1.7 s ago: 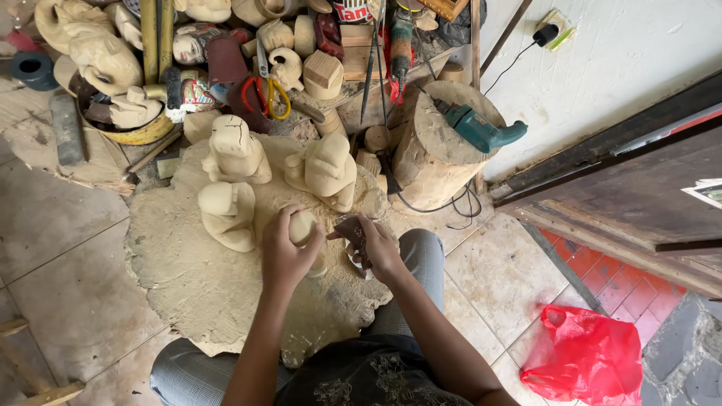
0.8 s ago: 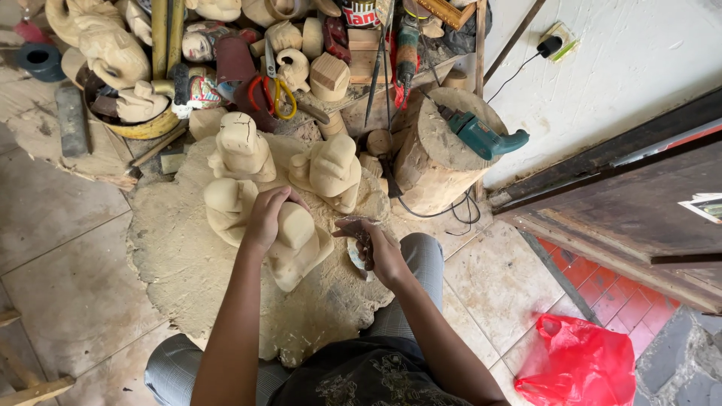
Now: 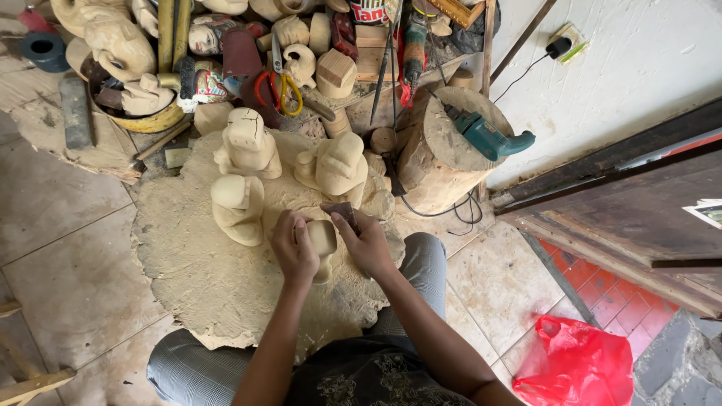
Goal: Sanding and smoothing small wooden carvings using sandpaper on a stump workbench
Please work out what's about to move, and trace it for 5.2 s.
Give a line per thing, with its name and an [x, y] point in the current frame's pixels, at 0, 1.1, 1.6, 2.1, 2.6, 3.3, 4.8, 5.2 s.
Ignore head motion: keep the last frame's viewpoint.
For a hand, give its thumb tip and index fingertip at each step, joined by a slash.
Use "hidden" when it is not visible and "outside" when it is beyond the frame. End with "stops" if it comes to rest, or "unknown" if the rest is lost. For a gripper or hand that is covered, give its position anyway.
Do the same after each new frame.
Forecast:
left hand: [297, 219]/[310, 227] [291, 228]/[308, 221] [287, 230]/[308, 218] [288, 232]/[306, 219] [290, 231]/[306, 219] stops
right hand: [324, 211]/[325, 223] [295, 219]/[295, 202] [318, 213]/[304, 188] [324, 224]/[312, 196] [329, 238]/[319, 208] [317, 200]/[301, 183] [317, 197]/[302, 185] [324, 208]/[310, 187]

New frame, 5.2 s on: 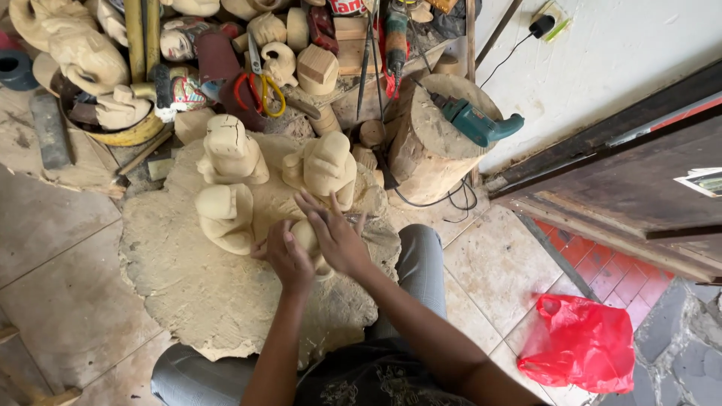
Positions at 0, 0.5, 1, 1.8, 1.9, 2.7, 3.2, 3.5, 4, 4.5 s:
pale wooden figurine: [306, 241] [307, 243] [302, 247] [306, 260] [307, 263] [307, 259] [301, 253] [302, 253] [304, 260] [299, 258]
dark brown sandpaper piece: hidden hidden [352, 228] [344, 236] [352, 235] [324, 231] [316, 217] [313, 218] [312, 221] hidden
left hand: [281, 236]/[300, 222] [284, 235]/[296, 223] [276, 228]/[295, 220] [312, 224]/[308, 223] [300, 216]/[307, 221] [281, 236]/[299, 231] [275, 238]/[294, 230] [275, 245]/[290, 237] [282, 242]/[291, 238] [280, 248]/[291, 236]
right hand: [311, 215]/[296, 194] [308, 212]/[293, 198] [344, 203]/[329, 203] [338, 236]/[337, 229] [346, 237]/[345, 233] [314, 227]/[317, 230] [303, 218]/[316, 216] [303, 219]/[308, 217] [299, 222]/[308, 218] [287, 219]/[300, 237]

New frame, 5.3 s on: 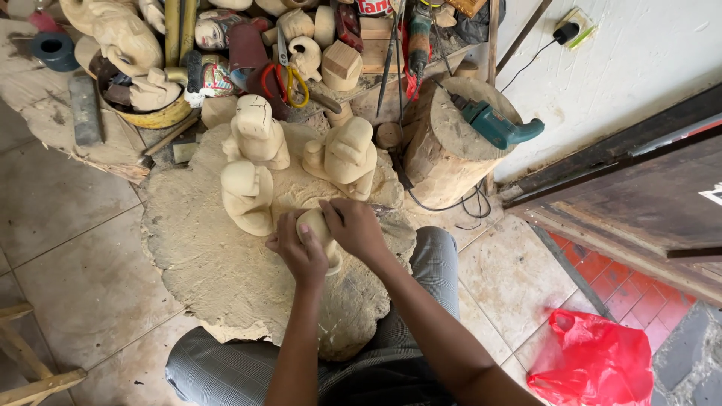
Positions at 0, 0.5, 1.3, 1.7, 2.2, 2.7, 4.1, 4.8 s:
right hand: [320, 207]/[333, 225] [316, 203]/[326, 218] [323, 210]/[333, 226] [328, 217]/[336, 236] [329, 217]/[336, 235] [326, 218]/[334, 237] [312, 194]/[319, 211] [329, 223]/[337, 241]

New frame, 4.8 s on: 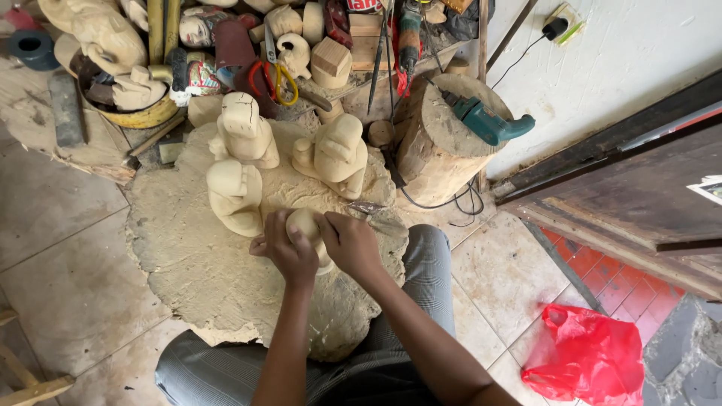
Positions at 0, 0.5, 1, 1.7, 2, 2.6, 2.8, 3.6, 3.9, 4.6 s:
pale wooden figurine: [307, 231] [306, 232] [307, 231] [308, 241] [312, 237] [310, 240] [304, 236] [301, 220] [303, 222] [310, 251]
dark brown sandpaper piece: hidden hidden hidden [360, 235] [358, 239] [346, 224] [332, 230] [343, 205] [333, 209] [342, 237]
left hand: [291, 224]/[299, 213] [292, 225]/[299, 214] [292, 225]/[299, 215] [297, 213]/[311, 208] [333, 240]/[316, 202] [294, 229]/[297, 207] [291, 226]/[296, 206] [276, 185]/[288, 182] [272, 177]/[290, 179] [330, 223]/[314, 210]
right hand: [319, 221]/[328, 239] [317, 222]/[327, 239] [317, 220]/[330, 239] [364, 223]/[360, 226] [361, 229]/[360, 229] [336, 226]/[332, 217] [319, 234]/[321, 220] [345, 201]/[340, 198] [325, 209]/[324, 203] [342, 240]/[339, 232]

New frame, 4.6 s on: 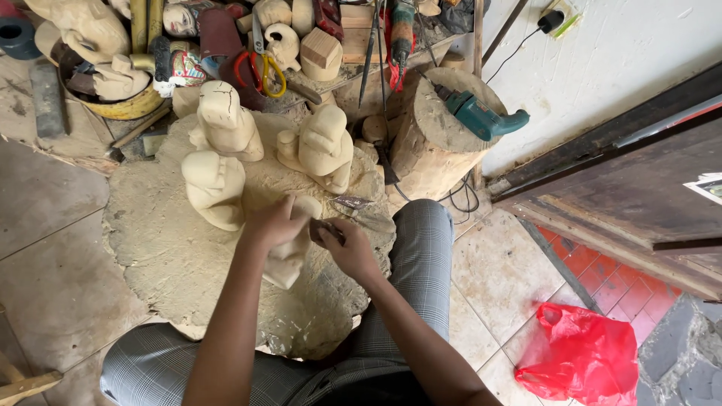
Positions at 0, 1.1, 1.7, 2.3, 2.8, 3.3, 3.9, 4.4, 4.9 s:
pale wooden figurine: [290, 246] [281, 235] [281, 236] [279, 237] [278, 236] [284, 244] [297, 226] [295, 232] [286, 227]
dark brown sandpaper piece: [323, 231] [332, 210] [331, 209] [334, 212] [329, 202] [323, 204] [344, 206] [315, 205] [284, 194]
left hand: [311, 216]/[296, 204] [323, 243]/[301, 220] [326, 241]/[300, 217] [325, 242]/[303, 217] [328, 241]/[304, 219] [327, 253]/[311, 228] [321, 232]/[286, 208] [319, 246]/[273, 214] [289, 253]/[264, 219]
right hand: [323, 235]/[320, 226] [323, 209]/[326, 208] [320, 208]/[326, 206] [322, 210]/[326, 209] [314, 197]/[320, 197] [305, 200]/[316, 201] [338, 206]/[340, 192] [307, 221]/[309, 193] [294, 192]/[276, 190]

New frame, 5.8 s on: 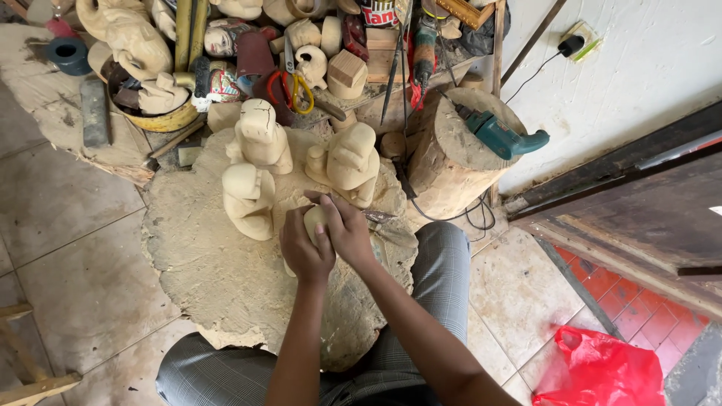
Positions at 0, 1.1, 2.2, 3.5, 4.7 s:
pale wooden figurine: [315, 227] [319, 225] [323, 240] [298, 258] [293, 260]
dark brown sandpaper piece: [315, 196] [309, 196] [360, 240] [317, 226] hidden
left hand: [319, 224]/[315, 208] [316, 223]/[315, 209] [318, 221]/[325, 213] [279, 270]/[278, 260] [270, 270]/[273, 259]
right hand: [317, 194]/[306, 195] [307, 187]/[304, 205] [369, 227]/[356, 232] [310, 225]/[302, 219] [327, 266]/[316, 238]

